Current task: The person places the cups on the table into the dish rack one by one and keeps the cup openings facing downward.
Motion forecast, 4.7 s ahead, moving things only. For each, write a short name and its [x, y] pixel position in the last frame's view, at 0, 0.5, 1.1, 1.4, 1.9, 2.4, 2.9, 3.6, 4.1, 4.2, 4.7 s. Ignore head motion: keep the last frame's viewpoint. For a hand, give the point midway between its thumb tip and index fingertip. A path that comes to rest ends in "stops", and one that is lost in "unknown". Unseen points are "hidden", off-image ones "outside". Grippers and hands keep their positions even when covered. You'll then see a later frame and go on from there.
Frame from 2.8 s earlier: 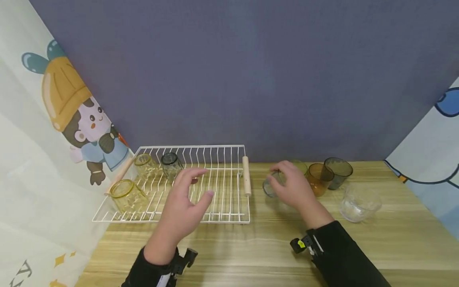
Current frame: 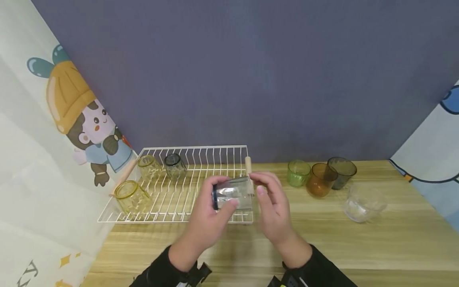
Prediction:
blue glass cup: [233, 195] [215, 168] [199, 149] [203, 149] [206, 156] [207, 160] [205, 160] [204, 162] [203, 161] [203, 161] [200, 162]
left hand: [234, 190] [214, 162] [201, 141] [203, 145] [207, 154] [208, 155] [204, 157] [204, 158] [202, 159] [203, 157] [232, 161]
right hand: [256, 183] [261, 179] [247, 190] [259, 187] [286, 163] [288, 162] [287, 166] [287, 165] stops

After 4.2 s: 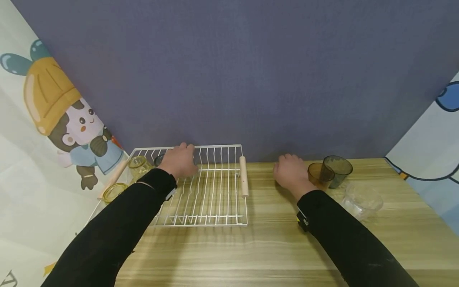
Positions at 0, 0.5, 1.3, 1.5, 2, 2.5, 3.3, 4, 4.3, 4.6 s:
blue glass cup: [196, 162] [192, 163] [180, 169] stops
green glass cup: hidden hidden hidden [274, 176] [271, 183] [259, 206] [244, 231] [241, 230] [245, 229] [239, 220]
left hand: [196, 158] [225, 162] [229, 187] [229, 189] [232, 190] [242, 189] [248, 195] [251, 198] [250, 198] [242, 191]
right hand: [282, 163] [281, 162] [278, 161] [276, 158] [277, 159] [274, 175] [270, 194] [265, 197] [261, 198] [264, 192]

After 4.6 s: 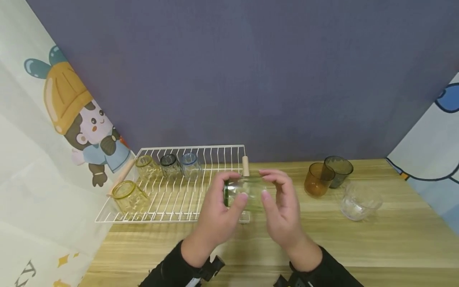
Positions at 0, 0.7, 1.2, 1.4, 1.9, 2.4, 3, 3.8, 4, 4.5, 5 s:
green glass cup: [245, 194] [227, 190] [215, 162] [216, 146] [219, 151] [216, 154] [219, 158] [219, 163] [217, 163] [212, 167] [212, 167]
left hand: [246, 186] [229, 180] [218, 152] [218, 136] [220, 142] [223, 153] [226, 159] [225, 160] [229, 152] [230, 163] [229, 168]
right hand: [266, 187] [287, 172] [298, 167] [300, 166] [305, 161] [303, 163] [304, 168] [304, 175] [306, 175] [305, 170] [304, 167]

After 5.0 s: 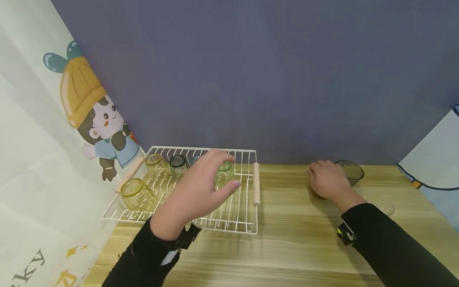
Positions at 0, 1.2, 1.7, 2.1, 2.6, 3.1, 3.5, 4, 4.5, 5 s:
amber glass cup: hidden [298, 187] [285, 192] [274, 198] [268, 206] [265, 207] [264, 208] [262, 208] [249, 205] [208, 186]
left hand: [239, 171] [237, 187] [247, 190] [255, 193] [267, 202] [266, 203] [267, 204] [265, 203] [247, 198] [205, 180]
right hand: [313, 172] [305, 171] [299, 176] [292, 183] [284, 191] [281, 193] [281, 195] [278, 196] [271, 195] [286, 206]

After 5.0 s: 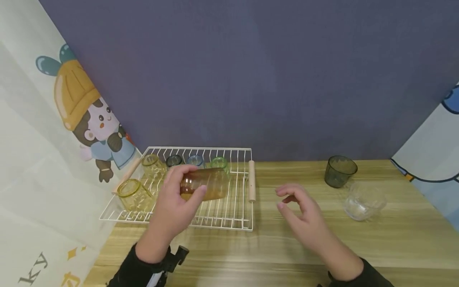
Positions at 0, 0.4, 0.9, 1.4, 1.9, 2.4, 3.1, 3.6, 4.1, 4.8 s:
amber glass cup: [204, 184] [174, 174] [169, 186] [170, 193] [170, 195] [170, 196] [169, 195] [166, 195] stops
clear glass cup: [364, 203] [364, 203] [364, 203] [364, 203] [364, 203] [364, 203] [354, 201] [352, 200] [353, 200] [348, 200]
left hand: [202, 178] [175, 168] [170, 179] [173, 185] [174, 189] [175, 190] [177, 185] [170, 186] [172, 188] [197, 183]
right hand: [281, 202] [293, 208] [342, 196] [370, 190] [357, 195] [355, 194] [349, 192] stops

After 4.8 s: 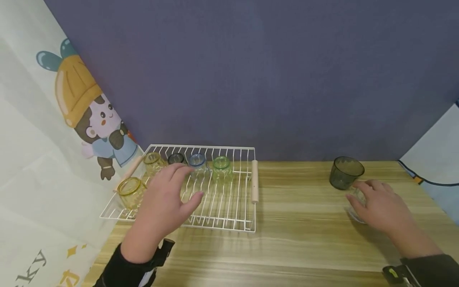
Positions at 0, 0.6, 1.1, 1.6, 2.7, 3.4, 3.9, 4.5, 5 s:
clear glass cup: [359, 203] [347, 191] [321, 195] [298, 199] [277, 200] [269, 210] [266, 216] [264, 216] [245, 209]
left hand: [199, 183] [213, 184] [219, 187] [229, 192] [245, 193] [259, 206] [263, 211] [261, 212] [244, 203]
right hand: [354, 193] [341, 183] [318, 181] [297, 187] [294, 184] [283, 195] [279, 201] stops

